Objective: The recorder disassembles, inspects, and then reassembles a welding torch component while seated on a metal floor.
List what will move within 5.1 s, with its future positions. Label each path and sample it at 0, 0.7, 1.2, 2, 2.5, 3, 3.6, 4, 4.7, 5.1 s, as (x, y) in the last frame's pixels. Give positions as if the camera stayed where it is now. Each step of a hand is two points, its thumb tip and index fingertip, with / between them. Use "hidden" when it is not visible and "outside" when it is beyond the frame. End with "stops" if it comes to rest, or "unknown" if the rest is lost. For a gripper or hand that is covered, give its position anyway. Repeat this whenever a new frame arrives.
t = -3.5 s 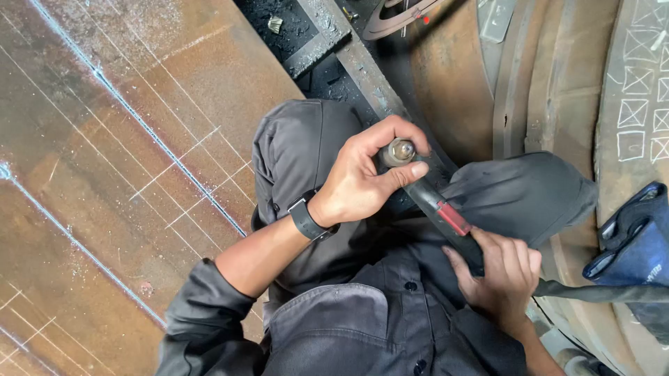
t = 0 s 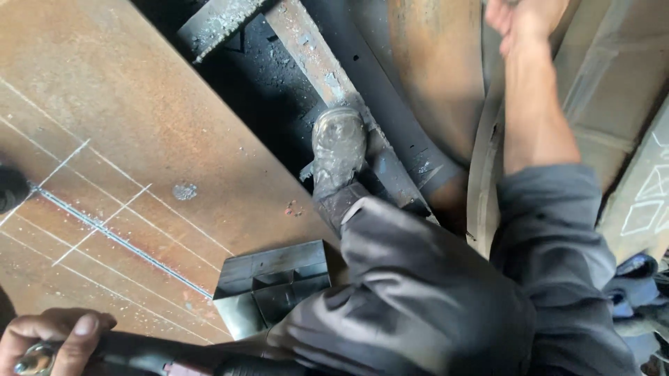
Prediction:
black torch with red trigger: (131, 353) outside outside outside outside outside outside outside outside outside
round metal parts tin: hidden (231, 136) (188, 185) (194, 185) (169, 203) stops
small labelled plastic box: hidden (219, 109) (175, 168) (179, 161) (145, 189) stops
grey torch shield cap: (36, 360) outside outside (130, 374) outside outside outside outside outside outside
left hand: (89, 318)/(70, 338) outside (165, 367)/(146, 373) (172, 354)/(158, 352) outside outside outside outside outside outside
right hand: outside (285, 124)/(267, 83) (224, 165)/(223, 154) (228, 169)/(222, 167) outside outside outside outside outside/(95, 364) outside

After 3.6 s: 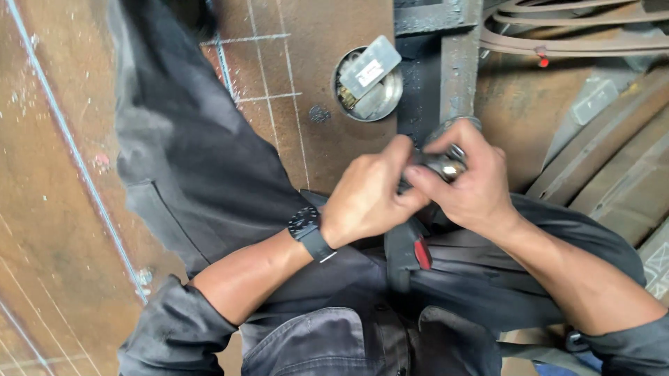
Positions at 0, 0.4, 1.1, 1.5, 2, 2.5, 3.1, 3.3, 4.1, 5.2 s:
black torch with red trigger: (402, 235) (395, 254) (388, 238) (396, 233) (401, 233) (405, 236) (394, 230) (398, 234) (414, 242) (402, 241)
flat steel wrench: (456, 155) (448, 153) (435, 151) (428, 150) (438, 161) hidden hidden hidden hidden (421, 160)
grey torch shield cap: (441, 167) (448, 197) (423, 176) (422, 180) (408, 187) (423, 177) (408, 173) (417, 171) (427, 179) (424, 177)
conical metal torch nozzle: (453, 170) (463, 199) (444, 177) (438, 181) (413, 192) hidden hidden hidden hidden (445, 174)
left hand: (425, 183)/(409, 161) (435, 213)/(418, 183) (435, 201)/(419, 179) (435, 205)/(427, 184) (422, 212)/(421, 192) (426, 196)/(422, 168) (415, 192)/(403, 172) (414, 195)/(399, 177) (422, 198)/(407, 181) (417, 199)/(405, 179)
right hand: (411, 170)/(437, 152) (423, 208)/(449, 174) (429, 131)/(419, 90) (450, 130)/(426, 99) (497, 136)/(475, 135) (445, 203)/(455, 184) (421, 173)/(427, 167) (420, 184)/(427, 164) (432, 196)/(451, 168) (428, 198)/(434, 167)

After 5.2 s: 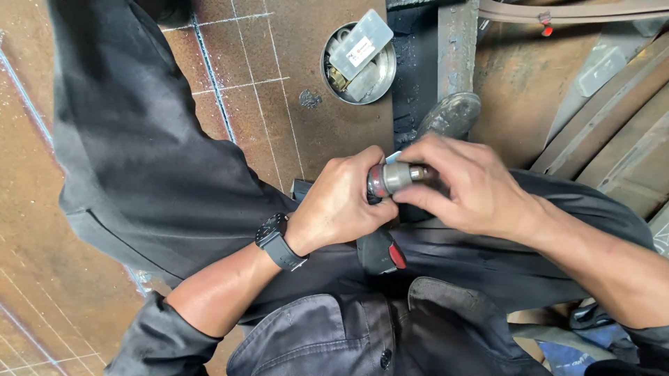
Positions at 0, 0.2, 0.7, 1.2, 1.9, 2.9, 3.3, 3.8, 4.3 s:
flat steel wrench: (393, 158) (391, 157) (388, 154) (397, 160) (391, 160) (386, 159) (386, 166) (383, 167) (382, 162)
grey torch shield cap: (397, 176) (398, 176) (398, 173) (409, 178) (448, 155) (450, 134) (440, 136) (448, 97) (453, 67)
conical metal torch nozzle: (419, 172) (417, 172) (418, 169) (415, 170) (411, 170) (405, 168) (396, 175) (389, 171) (402, 173)
left hand: (390, 200)/(377, 179) (389, 199)/(376, 178) (387, 196)/(375, 176) (396, 201)/(382, 178) (390, 197)/(377, 178) (390, 195)/(372, 180) (387, 198)/(366, 186) (383, 196)/(360, 186) (384, 196)/(368, 182)
right hand: (402, 198)/(407, 165) (407, 206)/(409, 164) (404, 196)/(398, 156) (416, 194)/(414, 167) (440, 170)/(455, 138) (439, 153)/(454, 120) (435, 146)/(429, 128) outside (454, 84)/(451, 68)

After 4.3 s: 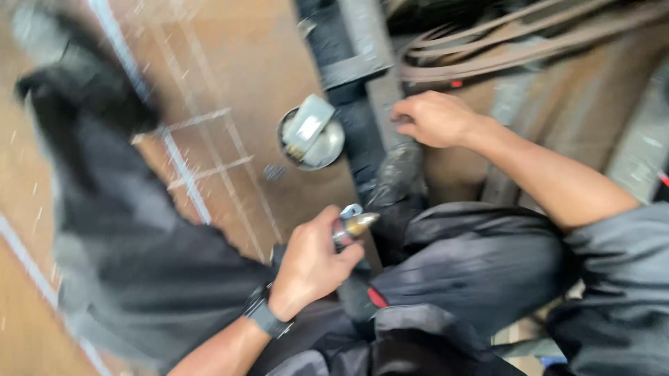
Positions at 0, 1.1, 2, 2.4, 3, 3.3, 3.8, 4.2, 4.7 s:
black torch with red trigger: (355, 292) (343, 289) (346, 287) (345, 233) (348, 230) (346, 234) (350, 287) (355, 291) (344, 271)
small labelled plastic box: (308, 123) (315, 116) (309, 118) (325, 97) (323, 113) stops
flat steel wrench: (350, 212) (346, 206) (348, 206) (347, 208) (347, 207) (345, 212) (349, 211) (366, 216) (348, 197)
conical metal torch nozzle: (369, 219) (370, 211) (371, 211) (372, 214) (372, 214) (370, 216) (371, 214) (370, 238) (342, 204)
left hand: (357, 242)/(341, 231) (355, 240)/(336, 222) (355, 239)/(338, 222) (353, 243)/(336, 223) (354, 243)/(336, 224) (353, 243)/(335, 227) (355, 241)/(340, 228) (358, 253)/(354, 230) (343, 230)/(331, 219)
right hand: (404, 131)/(400, 117) (342, 104)/(333, 85) (325, 117)/(316, 114) (305, 116)/(312, 108) (331, 187)/(331, 175) (329, 187)/(325, 175) (382, 186)/(375, 181) (373, 211)/(345, 194) (349, 218)/(340, 194)

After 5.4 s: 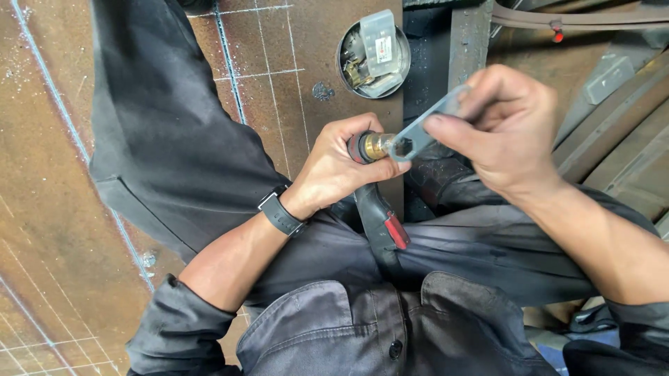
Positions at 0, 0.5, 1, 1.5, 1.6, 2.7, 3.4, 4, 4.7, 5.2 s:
black torch with red trigger: (373, 209) (376, 216) (368, 221) (364, 217) (370, 216) (371, 225) (373, 229) stops
flat steel wrench: (431, 121) (422, 160) (397, 154) (387, 152) (389, 141) (441, 138) (450, 147) (403, 143) (397, 137) (401, 138)
conical metal torch nozzle: (390, 144) (406, 142) (402, 153) (397, 151) (398, 140) (405, 159) (409, 167) (406, 170) (402, 163) (409, 163)
left hand: (404, 168)/(381, 159) (391, 161)/(380, 138) (392, 165)/(379, 149) (386, 165)/(380, 149) (387, 155)/(377, 146) (391, 175)/(381, 164) (393, 182)/(384, 168) (400, 183)/(387, 172) (395, 176)/(384, 162) (400, 179)/(383, 166)
right hand: (434, 125)/(467, 123) (430, 161)/(429, 172) (388, 160)/(393, 137) (382, 152)/(388, 137) (378, 139)/(389, 132) (424, 134)/(431, 138) (414, 185)/(416, 141) (414, 128)/(383, 117) (401, 174)/(406, 156) (400, 181)/(399, 151)

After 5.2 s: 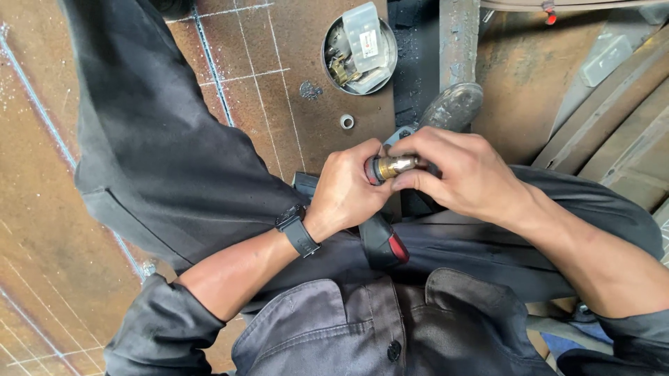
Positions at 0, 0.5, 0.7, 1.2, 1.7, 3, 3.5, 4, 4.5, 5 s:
flat steel wrench: (398, 137) (400, 141) (400, 141) (406, 141) (405, 143) (409, 152) (411, 143) (393, 128) (396, 141) (398, 145)
conical metal torch nozzle: (409, 163) (429, 159) (437, 157) hidden hidden hidden hidden (475, 152) hidden hidden
small metal torch electrode: hidden (402, 165) (400, 166) (401, 170) (401, 173) (398, 179) (412, 173) (430, 161) (406, 181) (403, 189)
left hand: (400, 178)/(381, 166) (400, 180)/(385, 169) (397, 183)/(382, 168) (398, 185)/(383, 171) (398, 186)/(381, 173) (399, 189)/(387, 176) (401, 188)/(386, 177) (411, 190)/(403, 167) (408, 192)/(406, 170) (404, 201)/(404, 181)
right hand: (400, 181)/(397, 151) (424, 160)/(418, 149) (409, 169)/(415, 154) (412, 175)/(411, 167) (406, 186)/(421, 164) (402, 201)/(409, 167) (419, 183)/(416, 163) (442, 162)/(437, 145) (418, 191)/(419, 172) (415, 201)/(414, 182)

